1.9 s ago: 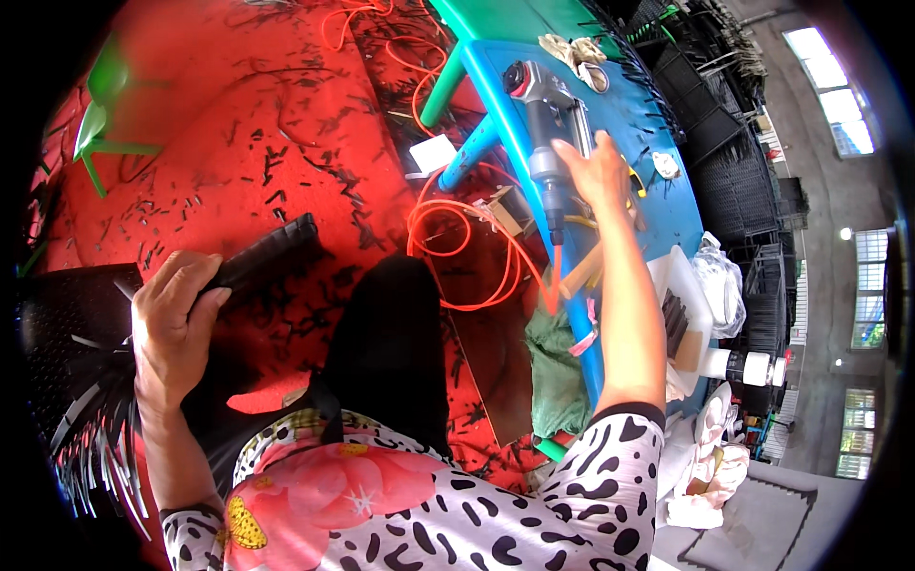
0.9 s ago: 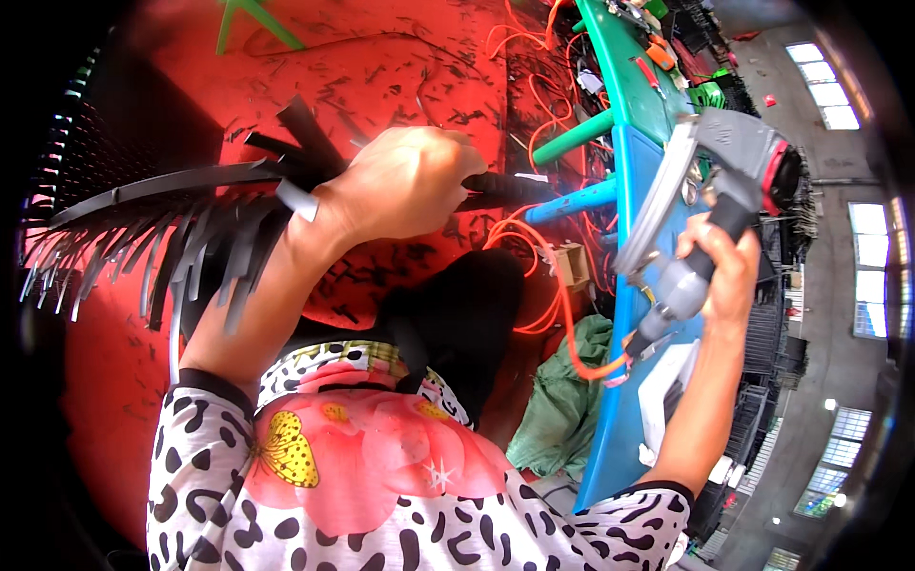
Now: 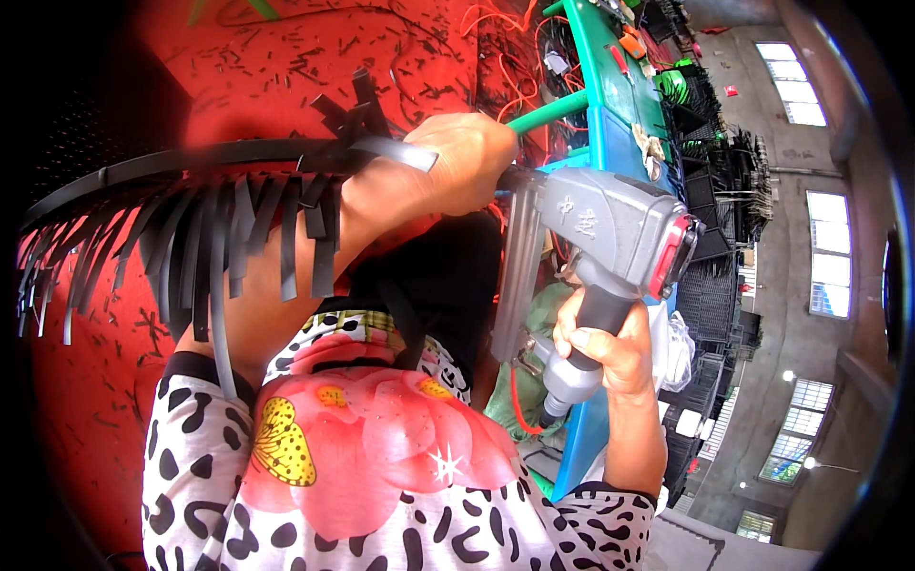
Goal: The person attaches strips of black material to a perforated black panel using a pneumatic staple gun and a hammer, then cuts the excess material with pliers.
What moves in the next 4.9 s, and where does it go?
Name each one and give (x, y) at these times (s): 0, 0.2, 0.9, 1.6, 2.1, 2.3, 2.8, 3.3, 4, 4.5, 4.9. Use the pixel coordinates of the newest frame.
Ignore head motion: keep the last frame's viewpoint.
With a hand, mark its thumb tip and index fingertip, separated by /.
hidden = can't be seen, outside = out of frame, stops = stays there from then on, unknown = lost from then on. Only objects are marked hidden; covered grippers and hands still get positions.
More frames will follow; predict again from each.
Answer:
grey pneumatic staple gun: (598, 264) (598, 264) (611, 274) (621, 204) stops
wooden-handled hammer: (668, 277) (668, 277) (668, 277) (668, 277) (640, 293) (623, 296) (666, 242) (641, 226) (679, 273) (645, 285) (642, 277)
perforated black woven panel: (503, 180) (505, 182) (518, 184) (489, 187) (480, 174) (476, 173) (499, 154) (502, 163) (495, 172) (487, 176) (482, 164)
orange air hose: (518, 400) (516, 404) (492, 394) (521, 269) (514, 258) stops
left hand: (468, 164)/(476, 162) (467, 167)/(477, 164) (462, 171)/(470, 167) (432, 179)/(456, 147) (426, 167)/(451, 135) (428, 159)/(449, 126) (454, 151)/(490, 98) (465, 158)/(500, 92) (446, 152)/(474, 108) (442, 134)/(461, 94) (439, 118)/(456, 77)
right hand: (578, 329)/(568, 304) (577, 330)/(567, 308) (594, 322)/(585, 321) (601, 208)/(632, 199) (632, 258)/(645, 262) (617, 272)/(631, 275) (642, 242)/(660, 223) (543, 265)/(558, 218) (610, 251)/(632, 235) (632, 260)/(641, 260) (615, 290)/(612, 285)

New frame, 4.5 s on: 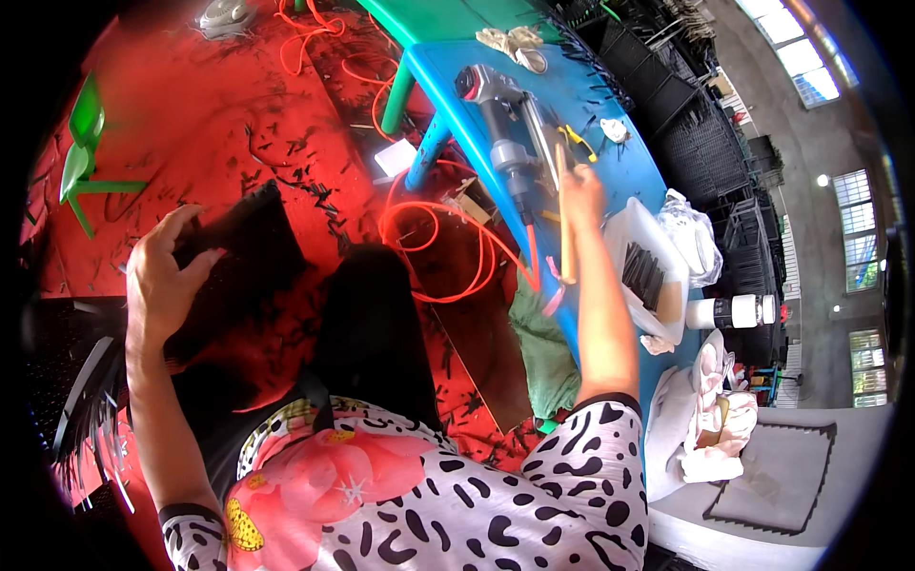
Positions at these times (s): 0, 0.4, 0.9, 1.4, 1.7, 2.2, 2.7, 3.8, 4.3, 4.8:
yellow-handled cutting pliers: hidden (573, 220) (604, 202) (602, 160) (419, 85) (77, 290) (57, 315) (179, 276) (180, 260) (173, 256)
perforated black woven panel: (243, 264) (237, 255) (228, 254) (222, 263) (197, 291) (135, 325) (135, 325) (200, 284) (185, 299) (190, 293)
left hand: (205, 253)/(196, 206) (195, 242)/(186, 196) (205, 244)/(191, 199) (223, 260)/(207, 204) (208, 241)/(193, 186) (177, 217)/(177, 177) (212, 279)/(200, 204) (210, 216)/(210, 206) (195, 224)/(204, 211) (197, 226)/(206, 214)
right hand: (569, 173)/(583, 164) (570, 217)/(565, 213) (621, 190)/(631, 182) (621, 147)/(628, 155) (488, 118)/(511, 102) (292, 187)/(272, 164) (199, 165)/(231, 160) (280, 267)/(279, 206) (306, 219)/(278, 172) (299, 197)/(257, 165)

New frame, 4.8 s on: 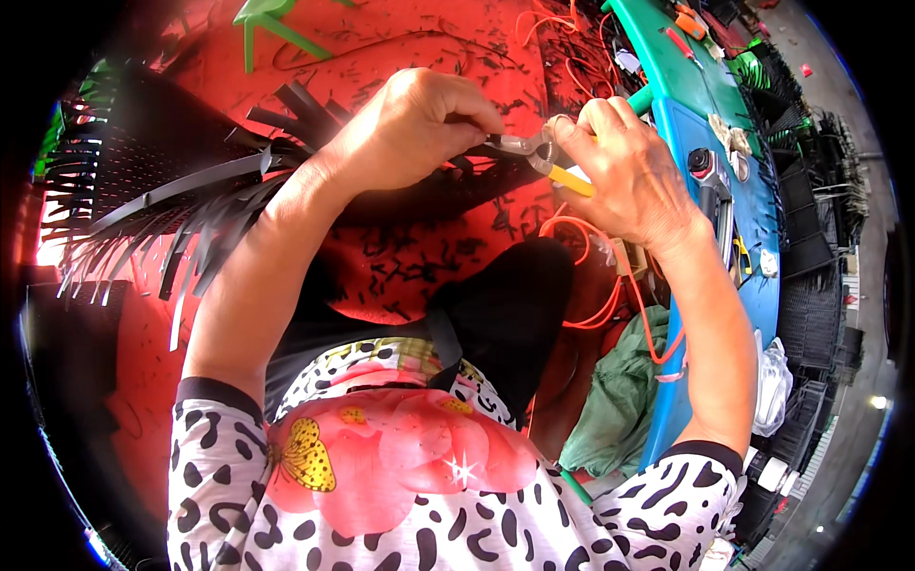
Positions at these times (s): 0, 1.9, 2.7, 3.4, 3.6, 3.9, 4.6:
yellow-handled cutting pliers: (550, 160) (729, 332) stops
perforated black woven panel: (450, 188) (437, 216) (422, 261) (496, 203) (496, 214) (504, 206) (507, 205)
short black strip: hidden (493, 154) (565, 169) (574, 176) (568, 123) (497, 123) (476, 139)
left hand: (470, 131)/(487, 127) (465, 93)/(487, 72) (489, 189)/(477, 178) (488, 217)/(462, 179) (493, 236)/(466, 201) (490, 221)/(459, 202) (457, 209)/(487, 182)
right hand: (568, 175)/(559, 123) (463, 160)/(467, 135) (531, 168)/(535, 168) (555, 182)/(557, 220) (540, 135)/(539, 171) (476, 99)/(501, 110) (472, 134)/(482, 107)

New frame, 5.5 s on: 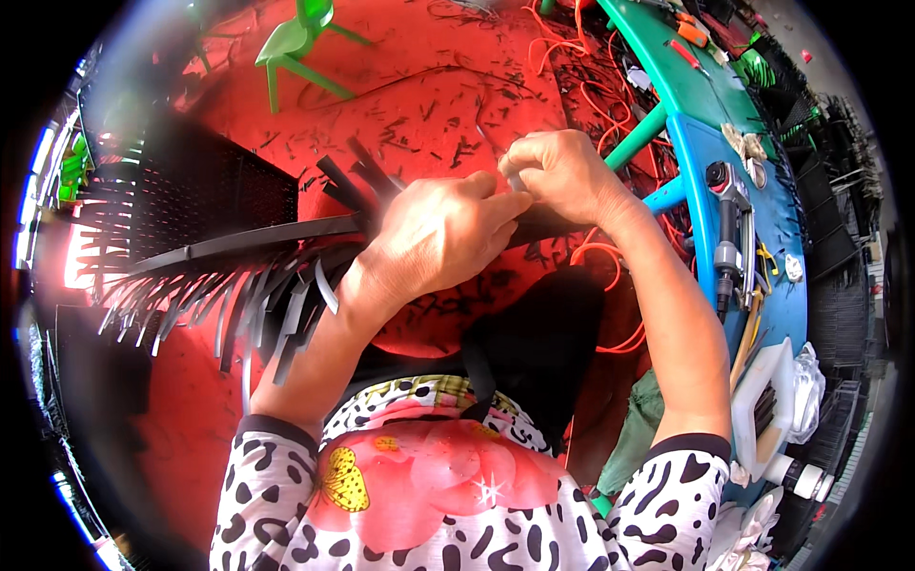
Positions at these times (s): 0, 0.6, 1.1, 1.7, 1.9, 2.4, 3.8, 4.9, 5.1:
short black strip: (512, 174) (508, 179) (522, 164) (556, 145) (523, 142) (530, 214) (480, 173) (514, 168) (516, 168)
left hand: (495, 223)/(516, 199) (497, 226)/(517, 200) (499, 224)/(512, 191) (514, 224)/(493, 203) (513, 217)/(490, 199) (515, 234)/(493, 205) (511, 238)/(497, 215) (496, 216)/(518, 191) (485, 224)/(517, 191)
right hand: (525, 171)/(507, 165) (518, 177)/(503, 179) (527, 152)/(520, 145) (582, 188)/(606, 145) (527, 178)/(540, 142) (567, 187)/(569, 195) (500, 176)/(503, 179) (527, 153)/(507, 151) (523, 154)/(501, 154)

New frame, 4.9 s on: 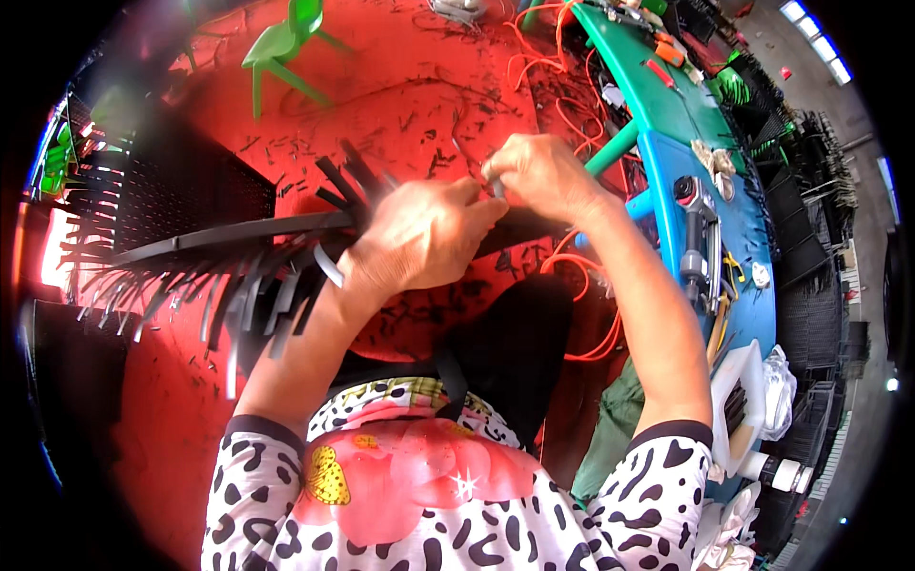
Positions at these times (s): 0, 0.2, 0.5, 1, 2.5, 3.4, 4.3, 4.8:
perforated black woven panel: (515, 231) (514, 230) (513, 231) (506, 237) (511, 239) (504, 228) (487, 196) (502, 204)
short black strip: (492, 183) (493, 183) (489, 187) hidden (498, 214) (475, 170) hidden hidden
left hand: (474, 227)/(495, 204) (463, 234)/(494, 204) (460, 236)/(494, 202) (466, 231)/(496, 207) (483, 248)/(473, 226) (473, 220)/(486, 200) (463, 165)/(474, 148) (473, 209)/(482, 187)
right hand: (504, 169)/(485, 167) (500, 170)/(480, 169) (497, 187)/(479, 183) (499, 202)/(470, 199) (491, 191)/(502, 178) (486, 163)/(487, 157) (563, 153)/(577, 150) (672, 231)/(693, 240)

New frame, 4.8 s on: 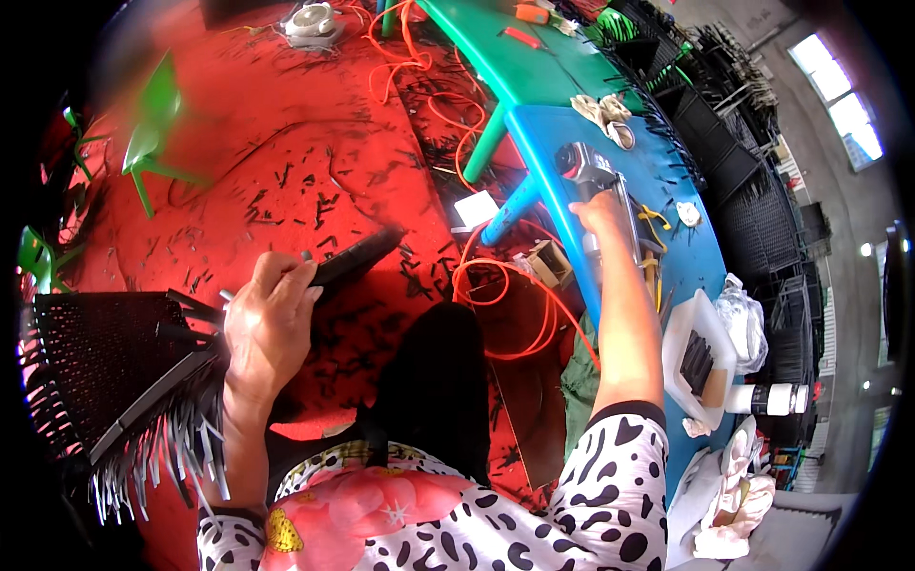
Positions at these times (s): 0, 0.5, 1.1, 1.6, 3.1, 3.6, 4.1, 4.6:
grey pneumatic staple gun: (593, 193) (601, 190) (453, 332) (462, 331) (595, 202) (590, 208) stops
wooden-handled hammer: (650, 278) (650, 278) (650, 278) (650, 278) (650, 278) (646, 315) (661, 289) (538, 330)
perforated black woven panel: (336, 271) (348, 262) (354, 266) (351, 272) (321, 315) (319, 313) (318, 315) (312, 312)
orange air hose: (522, 300) (486, 321) (450, 496) (459, 484) (531, 311) (521, 307) stops
left hand: (310, 289)/(309, 264) (321, 273)/(319, 255) (327, 275)/(338, 250) (323, 284)/(340, 264) (266, 331)/(272, 288) (263, 320)/(267, 279) (283, 324)/(281, 283) (292, 303)/(293, 263)
right hand: (569, 201)/(599, 201) (573, 209)/(586, 199) (451, 432)/(456, 417) (446, 430)/(454, 416) (581, 199)/(612, 170) (640, 296)/(652, 290) (658, 274)/(664, 264) (573, 318)/(592, 246)

